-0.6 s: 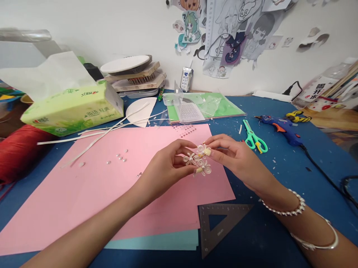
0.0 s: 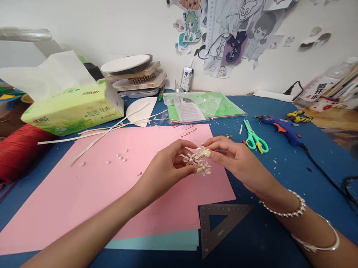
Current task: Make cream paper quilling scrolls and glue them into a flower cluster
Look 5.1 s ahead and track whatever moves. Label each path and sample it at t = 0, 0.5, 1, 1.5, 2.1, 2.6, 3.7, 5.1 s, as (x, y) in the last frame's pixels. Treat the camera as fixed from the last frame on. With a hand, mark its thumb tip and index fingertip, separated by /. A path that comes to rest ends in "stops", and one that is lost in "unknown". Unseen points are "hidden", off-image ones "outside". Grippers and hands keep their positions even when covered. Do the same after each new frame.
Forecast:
cream quilled flower cluster: (197, 164) (197, 163) (197, 163) (198, 163) (197, 162) (182, 149) (189, 164) (192, 163)
single cream quilled flower: (202, 152) (202, 152) (202, 152) (202, 151) (201, 151) (190, 146) (205, 149) (204, 145)
left hand: (202, 166)/(198, 151) (201, 166)/(197, 150) (200, 167)/(197, 150) (199, 165)/(196, 150) (198, 164)/(196, 150) (185, 154)/(183, 142) (191, 163)/(191, 160) (191, 168)/(191, 157)
right hand: (207, 153)/(203, 155) (208, 153)/(204, 154) (209, 153)/(204, 153) (210, 152)/(206, 152) (210, 152)/(206, 152) (216, 143)/(210, 144) (210, 147)/(208, 150) (211, 146)/(209, 146)

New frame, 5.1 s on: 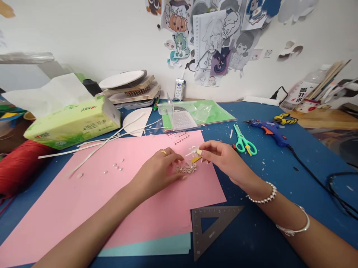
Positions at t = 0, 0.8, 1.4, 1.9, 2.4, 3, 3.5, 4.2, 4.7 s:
cream quilled flower cluster: (185, 169) (184, 174) (183, 181) (185, 183) stops
single cream quilled flower: (195, 151) (197, 168) (199, 175) (199, 179) (198, 180) (197, 181) (197, 180) (196, 179) (195, 178)
left hand: (184, 174)/(184, 163) (182, 180)/(183, 164) (183, 189)/(186, 171) (182, 183)/(191, 174) (184, 187)/(186, 170) (182, 184)/(189, 171) (182, 185)/(191, 174) stops
right hand: (200, 152)/(199, 152) (203, 168)/(194, 155) (201, 180)/(196, 166) (201, 180)/(199, 176) (201, 183)/(198, 179) (200, 184)/(197, 180) (200, 183)/(198, 180) (197, 183)/(196, 178) (198, 182)/(196, 178)

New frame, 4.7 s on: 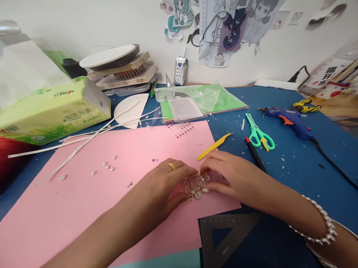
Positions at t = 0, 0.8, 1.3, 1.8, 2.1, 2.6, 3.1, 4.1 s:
cream quilled flower cluster: (191, 188) (191, 189) (191, 188) (186, 188) (185, 186) (188, 186) (188, 197) (186, 186)
single cream quilled flower: (202, 180) (202, 181) (203, 180) (201, 183) (199, 185) (202, 191) (200, 210) (204, 210)
left hand: (188, 188)/(200, 177) (189, 187)/(201, 174) (189, 189)/(203, 168) (182, 186)/(202, 170) (183, 200)/(196, 162) (184, 196)/(199, 173) (178, 202)/(204, 182) (184, 195)/(198, 170)
right hand: (206, 185)/(203, 179) (204, 185)/(200, 177) (203, 185)/(200, 176) (200, 189)/(201, 180) (205, 181)/(202, 175) (205, 188)/(200, 179) (202, 206)/(208, 198) (210, 206)/(203, 212)

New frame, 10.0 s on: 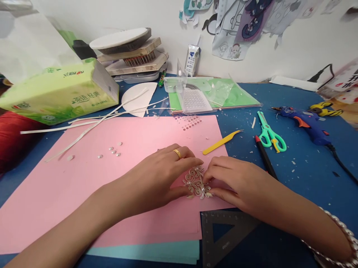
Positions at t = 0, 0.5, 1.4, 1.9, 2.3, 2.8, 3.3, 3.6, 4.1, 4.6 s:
cream quilled flower cluster: (192, 179) (193, 178) (193, 179) (193, 178) (193, 179) (193, 176) (192, 175) (192, 175) (192, 175) (190, 171)
left hand: (195, 187)/(206, 167) (194, 187)/(205, 168) (196, 187)/(206, 169) (196, 187)/(206, 168) (195, 188)/(205, 168) (196, 188)/(206, 151) (199, 186)/(206, 138) (199, 185)/(207, 138) (199, 185)/(209, 139) (192, 182)/(204, 142)
right hand: (211, 186)/(206, 188) (210, 187)/(206, 188) (211, 187)/(207, 187) (211, 187)/(206, 187) (211, 187)/(207, 187) (212, 186)/(206, 184) (209, 185)/(201, 160) (209, 184)/(200, 159) (211, 184)/(200, 161) (213, 185)/(206, 181)

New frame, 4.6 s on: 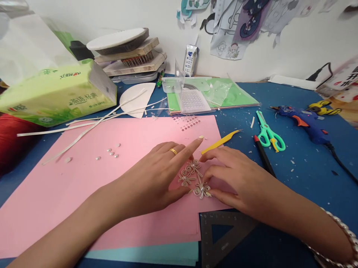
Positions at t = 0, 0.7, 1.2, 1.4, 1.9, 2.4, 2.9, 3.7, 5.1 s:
cream quilled flower cluster: (189, 173) (187, 171) (190, 175) (190, 176) (192, 178) (190, 180) (190, 180) (190, 179) hidden
single cream quilled flower: (202, 190) (210, 182) (210, 176) (210, 175) (209, 175) (209, 176) (210, 176) (211, 177) (211, 190)
left hand: (191, 183)/(203, 143) (189, 182)/(202, 145) (190, 187)/(205, 150) (191, 189)/(206, 152) (193, 192)/(208, 157) (194, 193)/(203, 173) (193, 193)/(203, 174) (194, 192)/(203, 175) (209, 186)/(202, 166)
right hand: (212, 186)/(205, 182) (213, 183)/(210, 177) (215, 176)/(203, 169) (214, 175)/(205, 167) (214, 175)/(207, 170) (212, 175)/(206, 170) (210, 179)/(206, 171) (211, 179)/(206, 172) (220, 202)/(212, 184)

